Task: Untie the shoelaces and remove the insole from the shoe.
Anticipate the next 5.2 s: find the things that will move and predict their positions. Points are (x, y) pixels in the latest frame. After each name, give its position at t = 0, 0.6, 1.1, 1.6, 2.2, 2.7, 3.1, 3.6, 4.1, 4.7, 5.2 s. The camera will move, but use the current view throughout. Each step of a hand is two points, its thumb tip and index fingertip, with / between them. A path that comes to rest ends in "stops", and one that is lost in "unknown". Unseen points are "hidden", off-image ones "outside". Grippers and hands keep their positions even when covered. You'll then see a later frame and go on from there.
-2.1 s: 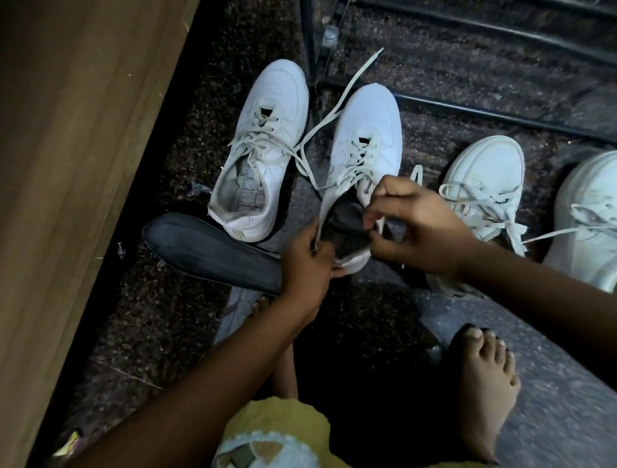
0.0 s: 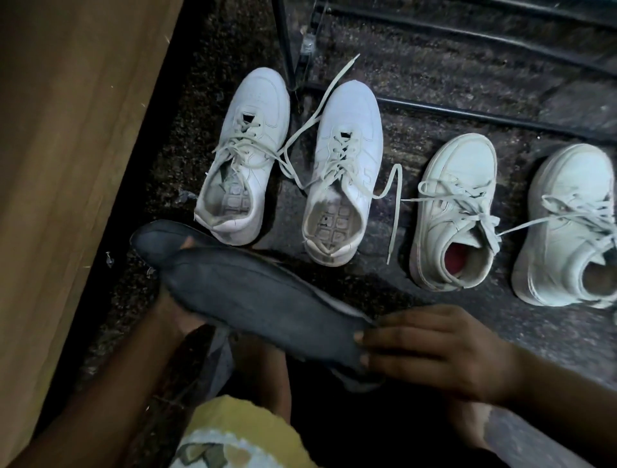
black insole: (270, 304) (281, 276) (308, 271) stops
white shoelace: (463, 201) (463, 201) (463, 201) (475, 217) (452, 216) (488, 201) (486, 211) (499, 196) (474, 198) stops
left hand: (193, 254)/(216, 265) (210, 271)/(208, 269) (277, 163)/(270, 173) (481, 218)/(496, 203) (480, 225)/(481, 184) (503, 207)/(474, 224) (493, 233)/(491, 231) (491, 125)/(508, 138) (442, 148)/(441, 156) (440, 242)/(435, 196) (436, 246)/(432, 194)
right hand: (386, 354)/(358, 353) (375, 314)/(371, 318) (539, 282)/(519, 276) (506, 226)/(503, 229) (443, 356)/(454, 333) (460, 333)/(452, 318) (482, 236)/(486, 215) (524, 242)/(508, 222) (469, 323)/(468, 305) (493, 250)/(491, 259) (447, 352)/(460, 331)

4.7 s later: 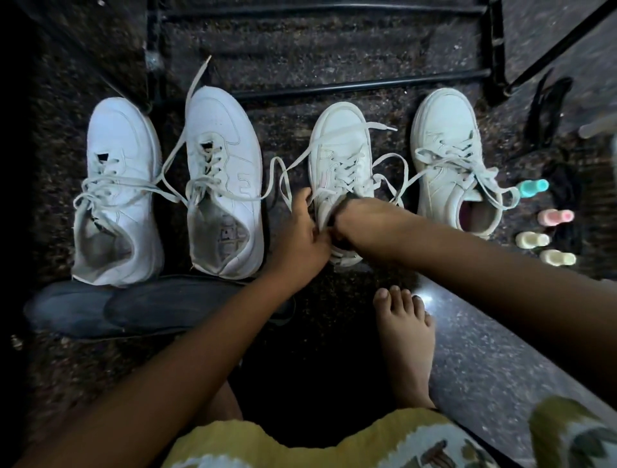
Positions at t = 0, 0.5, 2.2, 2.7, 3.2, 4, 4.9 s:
right hand: (363, 222)/(354, 235) (382, 321)/(388, 297) unknown

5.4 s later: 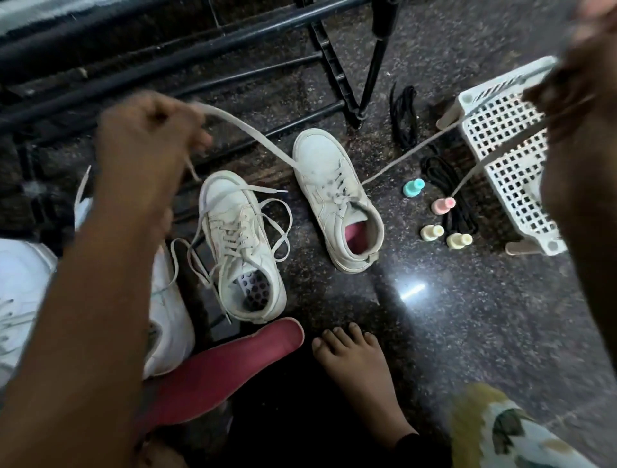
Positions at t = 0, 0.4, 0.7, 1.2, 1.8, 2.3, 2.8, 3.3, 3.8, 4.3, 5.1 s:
white shoelace: (337, 191) (337, 194) (342, 191) (342, 197) (340, 209) stops
left hand: (200, 100)/(205, 115) (213, 146)/(186, 130) (355, 209)/(327, 195) (324, 229)/(315, 226) (348, 244)/(308, 190) (353, 241)/(324, 165) (339, 200)/(351, 172) (333, 207)/(352, 184) (327, 209)/(351, 187) (323, 214)/(346, 178) (336, 208)/(348, 175)

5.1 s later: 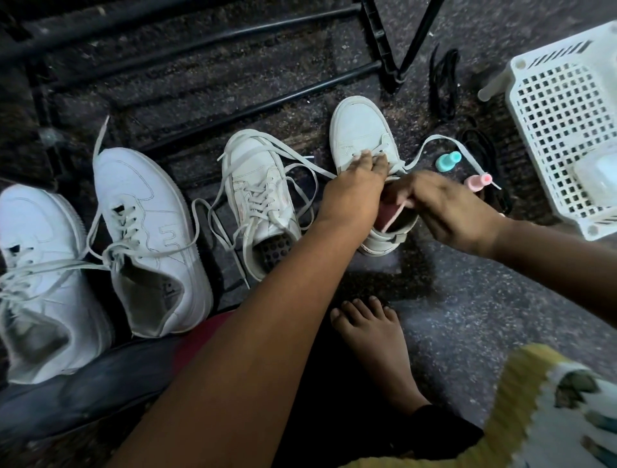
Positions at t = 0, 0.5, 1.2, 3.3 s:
pink insole: (389, 214) (403, 235) (435, 234) (426, 251)
left hand: (368, 175)/(384, 141) (364, 173)/(380, 141) (360, 166)/(378, 132) (382, 165)/(383, 135)
right hand: (365, 313)/(355, 295) (345, 328)/(338, 311) (346, 328)/(340, 313) (417, 234)/(429, 215)

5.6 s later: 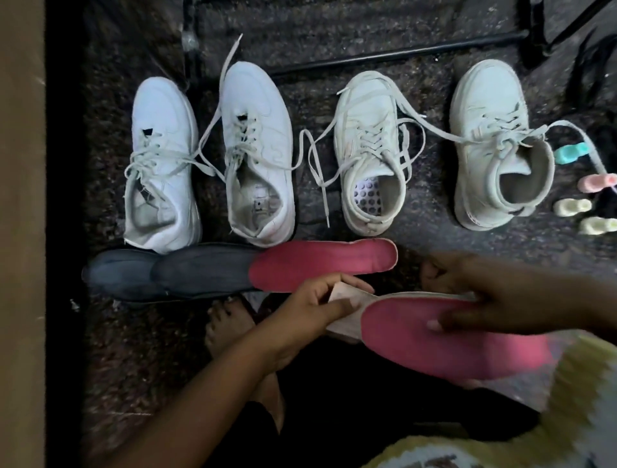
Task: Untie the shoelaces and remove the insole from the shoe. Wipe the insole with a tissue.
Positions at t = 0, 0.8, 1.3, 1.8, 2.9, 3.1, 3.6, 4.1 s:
pink insole: (448, 338) (387, 308) (383, 284) (397, 268) (409, 258) stops
left hand: (362, 302)/(375, 293) (369, 282)/(378, 276) (330, 258)/(336, 252) (329, 265)/(330, 260) (347, 260)/(339, 266) (352, 262)/(342, 270) (334, 270)/(332, 269) (313, 285)/(299, 284)
right hand: (423, 326)/(439, 315) (391, 315)/(370, 288) (426, 304)/(415, 298) (386, 328)/(384, 326) (473, 251)/(473, 238) (473, 250)/(481, 238) outside outside

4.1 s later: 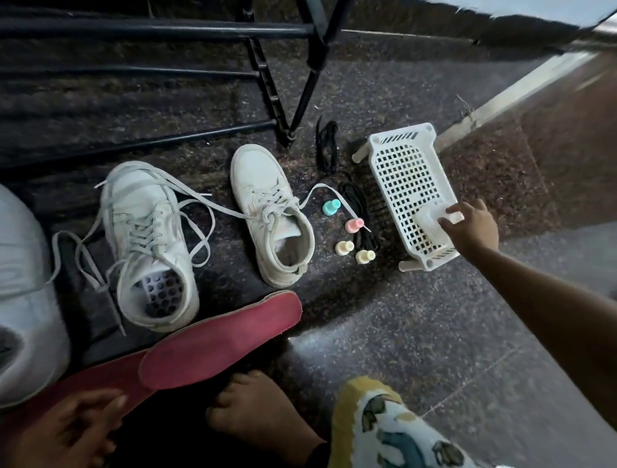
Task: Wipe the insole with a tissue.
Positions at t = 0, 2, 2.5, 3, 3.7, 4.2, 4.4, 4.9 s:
white tissue: (436, 220) (231, 359) outside hidden hidden hidden hidden hidden
left hand: (122, 414)/(108, 417) outside outside unknown
right hand: (438, 222)/(447, 216) (160, 449)/(134, 421) (231, 426)/(226, 408) unknown

